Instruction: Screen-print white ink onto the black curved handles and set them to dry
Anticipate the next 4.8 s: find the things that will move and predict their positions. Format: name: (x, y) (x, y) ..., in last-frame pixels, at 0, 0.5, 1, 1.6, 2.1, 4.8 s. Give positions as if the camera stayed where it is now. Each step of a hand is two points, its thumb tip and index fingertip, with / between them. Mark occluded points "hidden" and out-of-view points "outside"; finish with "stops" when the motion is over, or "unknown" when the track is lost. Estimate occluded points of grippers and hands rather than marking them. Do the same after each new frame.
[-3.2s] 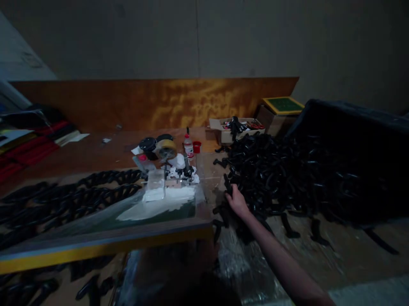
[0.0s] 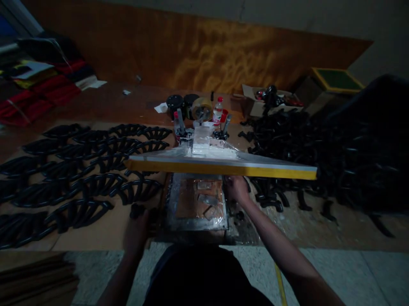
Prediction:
aluminium screen-printing frame with green mesh: (216, 158) (216, 158) (211, 194) (207, 195) (207, 194) (215, 188)
wooden-handled squeegee: (203, 137) (203, 137) (203, 137) (209, 166) stops
black curved handle: (229, 183) (209, 188) hidden hidden hidden hidden
right hand: (226, 184)/(223, 184) (219, 189)/(212, 185) unknown

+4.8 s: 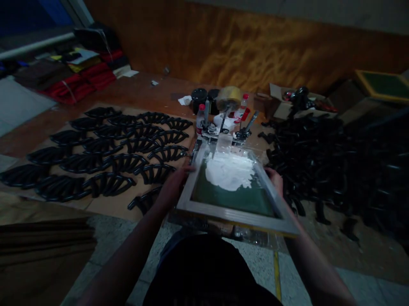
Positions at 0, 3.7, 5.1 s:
aluminium screen-printing frame with green mesh: (231, 183) (222, 188) (239, 166)
left hand: (185, 168)/(195, 169) (192, 186)/(192, 178) (183, 145)/(196, 150)
right hand: (260, 166)/(256, 166) (248, 162)/(250, 154) (264, 152)/(261, 154)

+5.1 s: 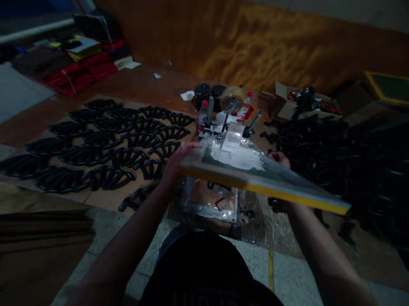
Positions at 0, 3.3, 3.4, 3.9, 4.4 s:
aluminium screen-printing frame with green mesh: (242, 166) (238, 135) (238, 135) (252, 150) (227, 187)
black curved handle: hidden (254, 195) (264, 190) (214, 183) hidden
left hand: (186, 143)/(198, 148) (179, 187)/(180, 196) (177, 184)/(177, 194) (184, 134)/(192, 142) (192, 178)/(196, 177)
right hand: (267, 152)/(263, 154) (252, 198)/(253, 193) (261, 193)/(260, 187) (223, 193)/(215, 185) unknown

